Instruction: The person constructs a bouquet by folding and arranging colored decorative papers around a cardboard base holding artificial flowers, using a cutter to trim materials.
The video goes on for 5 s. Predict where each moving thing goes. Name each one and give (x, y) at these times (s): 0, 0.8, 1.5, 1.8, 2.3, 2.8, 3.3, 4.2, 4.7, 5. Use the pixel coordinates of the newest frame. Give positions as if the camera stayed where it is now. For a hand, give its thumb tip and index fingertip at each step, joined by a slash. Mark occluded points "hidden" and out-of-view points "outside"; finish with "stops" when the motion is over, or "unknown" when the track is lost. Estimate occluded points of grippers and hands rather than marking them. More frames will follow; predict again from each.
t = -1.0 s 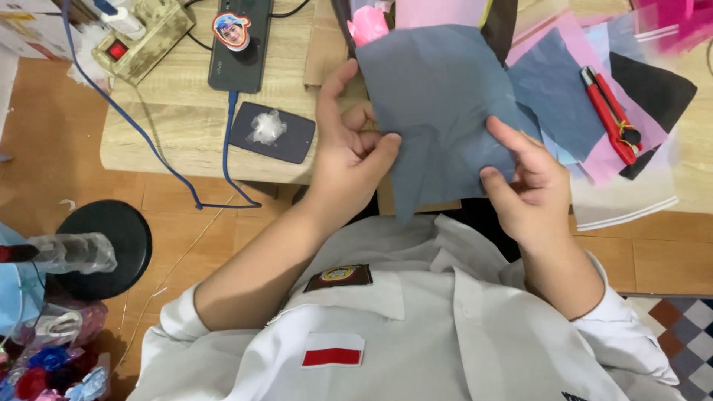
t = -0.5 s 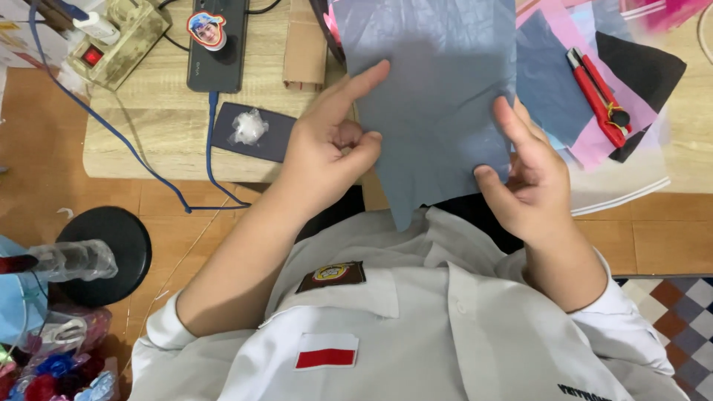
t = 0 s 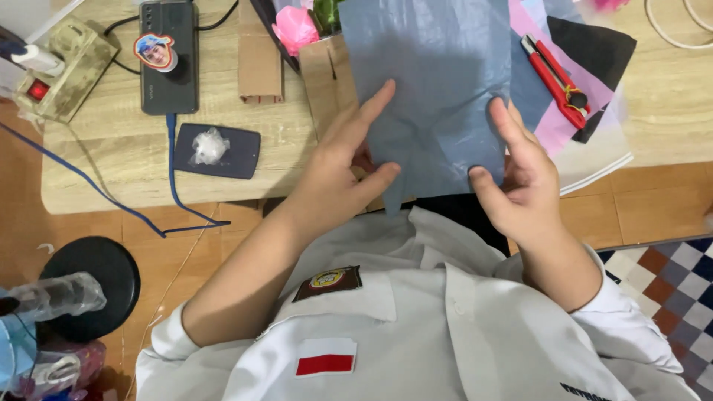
blue-grey paper sheet: (429, 95) (557, 88) (511, 83) (509, 88) (501, 87) (511, 128) stops
red utility cutter: (556, 81) (591, 110) (613, 55) (538, 85) (527, 89) (536, 85) (540, 76) stops
folded pink and gold-edged wrapping paper: (444, 22) (444, 22) (444, 22) (444, 22) (444, 22) (444, 22) (435, 23) (463, 27) (470, 29) (478, 38)
left hand: (394, 166)/(392, 87) (517, 112)/(547, 47) (494, 109)/(493, 56) (493, 114)/(489, 61) (491, 126)/(489, 66) (471, 154)/(495, 114) (396, 77)/(384, 29) (392, 81)/(388, 34) (392, 79)/(389, 39) (393, 80)/(389, 41)
right hand: (479, 165)/(499, 108) (566, 105)/(589, 81) (616, 80)/(643, 52) (554, 101)/(561, 80) (535, 111)/(545, 84) (534, 94)/(546, 70) (440, 45)/(454, 64) (481, 50)/(495, 30) (490, 50)/(502, 34) (499, 54)/(512, 35)

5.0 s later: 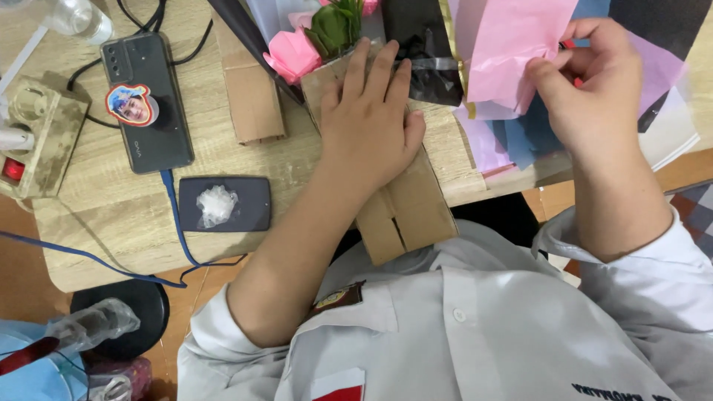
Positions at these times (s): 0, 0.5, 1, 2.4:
folded pink and gold-edged wrapping paper: (513, 47) (530, 56) (540, 64) (537, 65)
right hand: (539, 62)/(556, 39) (562, 67)/(579, 45) (568, 80)/(586, 58) (547, 132)/(569, 89)

